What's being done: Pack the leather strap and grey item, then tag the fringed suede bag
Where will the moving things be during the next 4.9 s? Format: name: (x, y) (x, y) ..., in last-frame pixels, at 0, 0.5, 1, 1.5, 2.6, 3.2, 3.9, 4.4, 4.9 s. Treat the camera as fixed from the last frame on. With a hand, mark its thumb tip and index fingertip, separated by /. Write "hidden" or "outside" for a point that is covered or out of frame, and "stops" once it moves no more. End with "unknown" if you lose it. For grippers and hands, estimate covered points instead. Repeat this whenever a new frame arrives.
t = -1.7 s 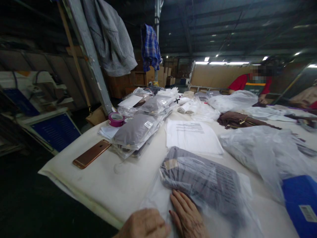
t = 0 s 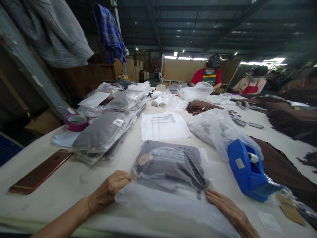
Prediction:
piece of clear tape: hidden hidden hidden hidden hidden hidden (289, 196) (278, 203) hidden
left hand: (129, 185)/(130, 190) (132, 177)/(132, 185) (133, 166)/(132, 174) (133, 164)/(132, 170) (169, 188)/(175, 169) stops
right hand: (221, 209)/(205, 199) (219, 196)/(209, 196) (217, 200)/(205, 186) (218, 201)/(207, 190) (210, 193)/(208, 197) (262, 188)/(266, 185) (294, 194)/(285, 194) (275, 203)/(276, 213) (228, 206)/(235, 220)

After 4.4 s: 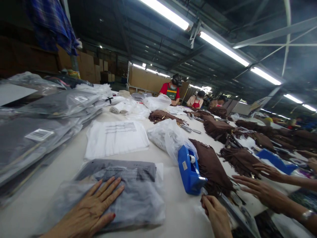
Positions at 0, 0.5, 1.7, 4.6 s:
dark grey item in translucent plastic bag: (116, 193) (118, 194) (118, 191) (113, 198)
left hand: (113, 211)/(125, 188) (113, 214)/(123, 187) (114, 216)/(124, 186) (61, 217)/(53, 232)
right hand: (201, 194)/(203, 201) (165, 215)/(171, 226) (121, 224)/(129, 193) unknown

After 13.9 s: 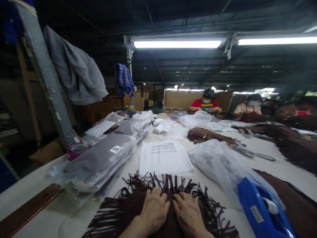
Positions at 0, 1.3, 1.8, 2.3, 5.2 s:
brown fringed suede bag: (161, 212) (160, 230) (164, 232) (161, 235) (164, 221)
left hand: (168, 200)/(168, 201) outside outside outside (162, 219)/(151, 194)

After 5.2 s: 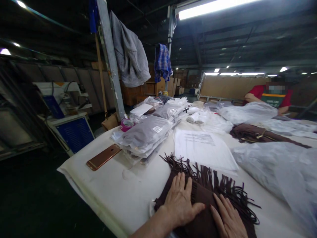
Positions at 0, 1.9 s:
brown fringed suede bag: (203, 205) (205, 172)
left hand: (205, 203)/(190, 177) (195, 159)/(203, 171)

